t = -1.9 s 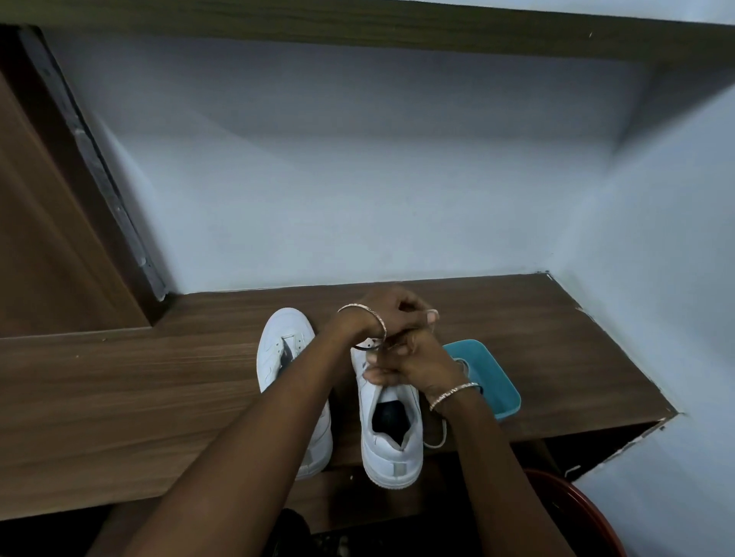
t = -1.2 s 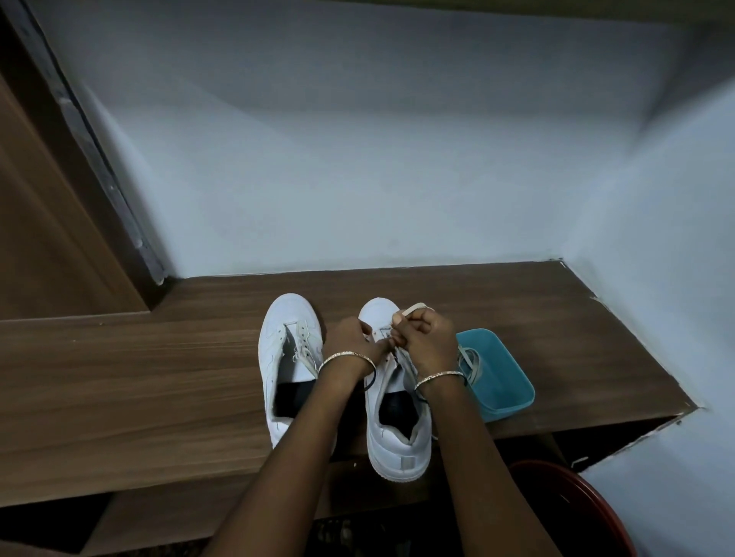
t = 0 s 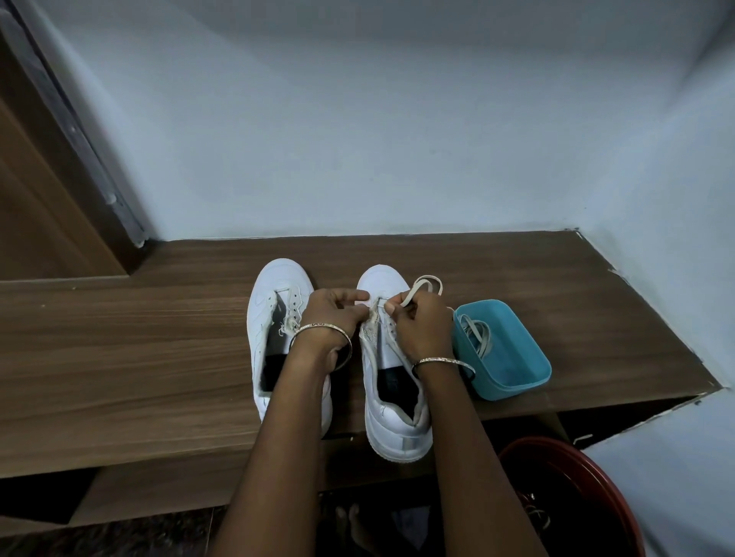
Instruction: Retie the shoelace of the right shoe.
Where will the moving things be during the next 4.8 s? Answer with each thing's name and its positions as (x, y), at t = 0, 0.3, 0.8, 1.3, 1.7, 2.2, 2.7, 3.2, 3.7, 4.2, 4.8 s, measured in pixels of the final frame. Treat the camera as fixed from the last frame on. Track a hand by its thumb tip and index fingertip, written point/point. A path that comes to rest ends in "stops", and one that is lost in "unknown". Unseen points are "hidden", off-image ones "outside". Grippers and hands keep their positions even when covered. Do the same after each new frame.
white shoelace: (418, 287) (415, 288) (410, 292) (373, 298) (365, 301) (390, 297) (370, 299) (391, 299) (373, 300) (398, 300) (365, 299)
left hand: (372, 314)/(373, 299) (375, 314)/(369, 299) (367, 305)/(370, 305) (314, 269)/(324, 269) (338, 288)/(322, 276) (370, 299)/(357, 294) (312, 233)/(306, 258) (352, 271)/(355, 285) (327, 238)/(311, 255) (363, 293)/(353, 300) (333, 236)/(324, 260)
right hand: (390, 304)/(393, 307) (386, 302)/(386, 305) (378, 304)/(381, 297) (382, 309)/(395, 298) (389, 304)/(400, 302) (405, 296)/(404, 288) (412, 295)/(410, 289) (418, 292)/(415, 282) (417, 294)/(413, 280) (436, 292)/(423, 278) (400, 304)/(402, 305)

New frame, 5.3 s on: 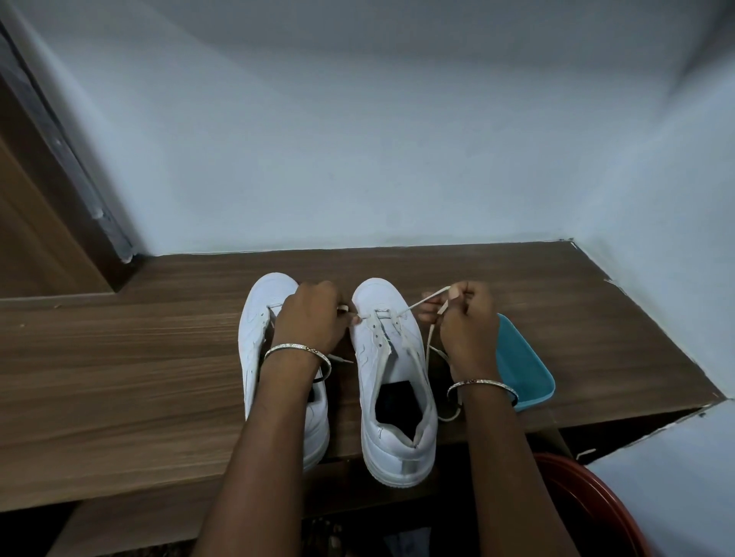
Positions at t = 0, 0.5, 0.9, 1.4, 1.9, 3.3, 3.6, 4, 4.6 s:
white shoelace: (404, 311) (396, 317) (385, 315) (383, 316) (425, 306) (445, 220) (440, 159) (413, 150) (446, 243)
left hand: (357, 315)/(351, 309) (356, 308)/(353, 312) (361, 318)/(363, 314) (356, 324)/(358, 315) (416, 294)/(425, 278) (344, 62)/(381, 20) outside outside outside
right hand: (459, 293)/(451, 292) (404, 317)/(408, 306) (407, 318)/(405, 320) (404, 303)/(410, 323) (439, 297)/(434, 294) outside outside outside (452, 187)/(431, 230)

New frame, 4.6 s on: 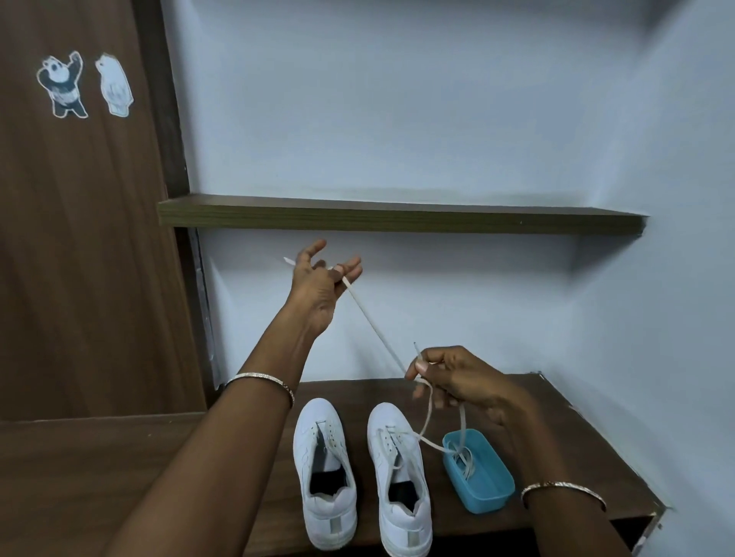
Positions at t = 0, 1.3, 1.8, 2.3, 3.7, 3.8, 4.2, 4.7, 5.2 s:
white shoelace: (416, 385) (399, 382) (411, 377) (409, 345) (420, 398) (419, 395) (414, 370) (422, 357) (428, 413)
left hand: (341, 275)/(330, 244) (368, 351)/(390, 326) (370, 363)/(388, 338) (417, 343)/(427, 363) (417, 379)/(424, 382) (417, 376)/(425, 378) (422, 342)/(430, 341) (416, 323)/(424, 322) (395, 362)/(394, 360)
right hand: (416, 361)/(409, 379) (409, 316)/(390, 313) (410, 294)/(393, 295) (444, 259)/(432, 261) (407, 398)/(410, 399) (418, 394)/(414, 391) (423, 355)/(415, 353) (418, 354)/(424, 345) (468, 400)/(462, 398)

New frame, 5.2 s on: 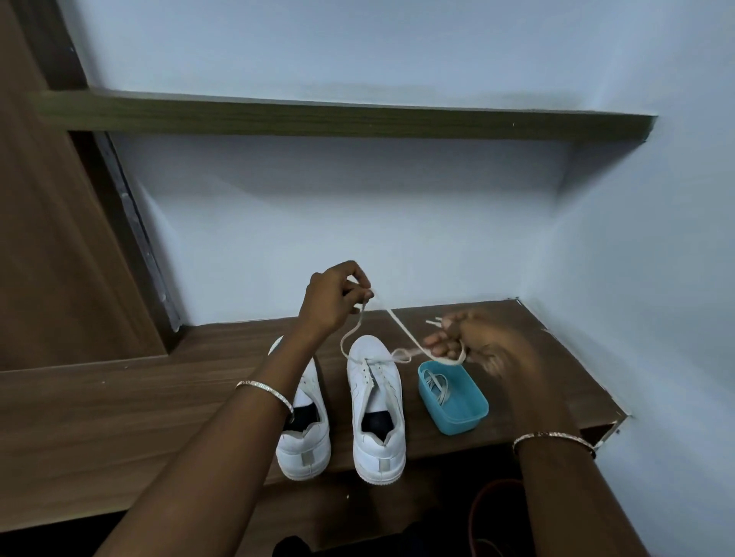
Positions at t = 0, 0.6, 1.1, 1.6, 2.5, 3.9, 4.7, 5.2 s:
white shoelace: (402, 345) (379, 360) (345, 361) (371, 362) (367, 366) (345, 365) (344, 364) (364, 363)
left hand: (365, 293)/(364, 291) (311, 324)/(311, 325) (283, 326)/(279, 323) (376, 361)/(363, 365) (355, 373)/(362, 372) (325, 326)/(324, 333) (294, 314)/(301, 326) (356, 365)/(350, 365)
right hand: (445, 329)/(439, 327) (440, 308)/(436, 312) (387, 353)/(384, 352) (386, 357)/(384, 353) (369, 368)/(370, 366) (387, 363)/(389, 349) (381, 364)/(381, 349) (376, 359)/(378, 350)

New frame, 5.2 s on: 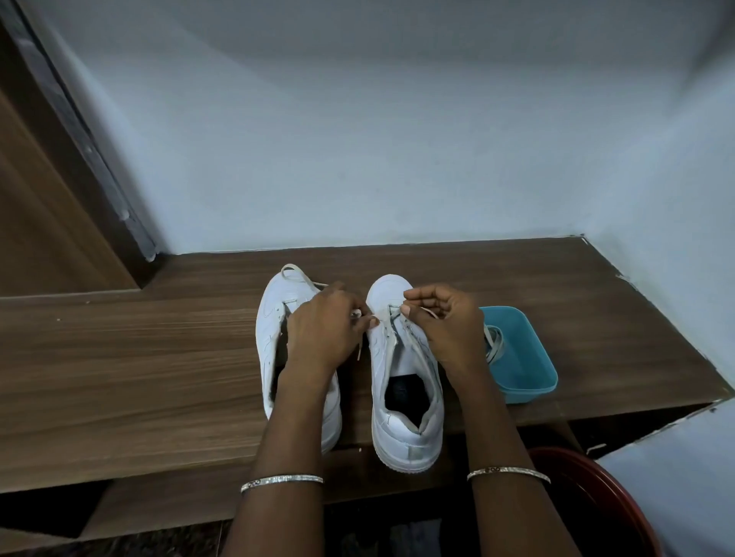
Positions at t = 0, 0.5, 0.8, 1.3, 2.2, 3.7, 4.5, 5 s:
white shoelace: (388, 312) (364, 315) (360, 314) (380, 313) (380, 314) (395, 305) (384, 316) (362, 317)
left hand: (377, 315)/(368, 314) (323, 267)/(332, 278) (281, 252)/(282, 271) (374, 305)/(366, 296) (362, 308)/(367, 304) (313, 281)/(315, 289) (397, 282)/(398, 291) (307, 270)/(303, 277)
right hand: (405, 308)/(407, 296) (411, 311)/(417, 296) (410, 317)/(410, 296) (411, 309)/(405, 305) (410, 307)/(403, 301) (515, 258)/(503, 274) (412, 275)/(410, 310) (435, 280)/(421, 293)

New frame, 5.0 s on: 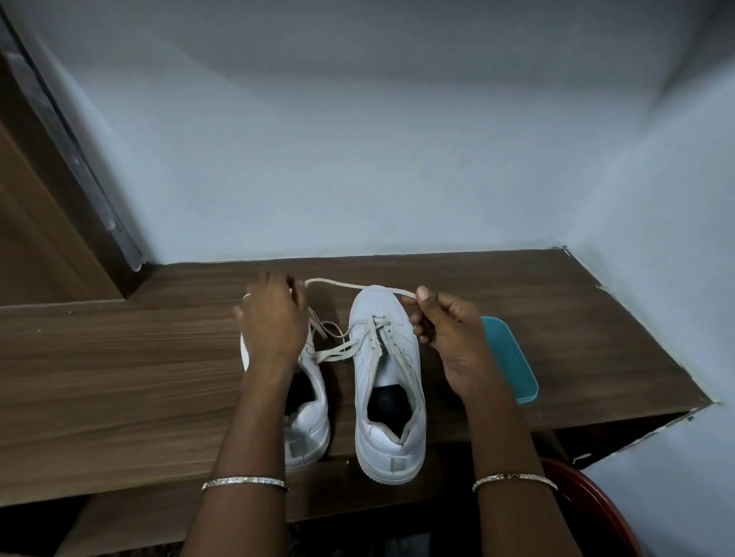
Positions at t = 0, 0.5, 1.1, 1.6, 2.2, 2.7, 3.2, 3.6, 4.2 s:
white shoelace: (347, 327) (376, 310) (377, 324) (382, 323) (390, 328) (389, 325) (403, 330) (396, 330) (411, 325)
left hand: (292, 280)/(289, 287) (387, 316)/(390, 301) (370, 309)/(371, 311) (379, 321)/(380, 321) (387, 329)/(386, 324) (405, 334)/(379, 310) (387, 355)/(343, 291) (389, 357)/(343, 294) (390, 357)/(345, 304)
right hand: (418, 291)/(405, 303) (381, 303)/(391, 306) (379, 337)/(388, 322) (402, 330)/(396, 339) (406, 331)/(395, 339) (410, 321)/(405, 322) (472, 289)/(471, 286) (398, 328)/(397, 331) (514, 292)/(506, 293)

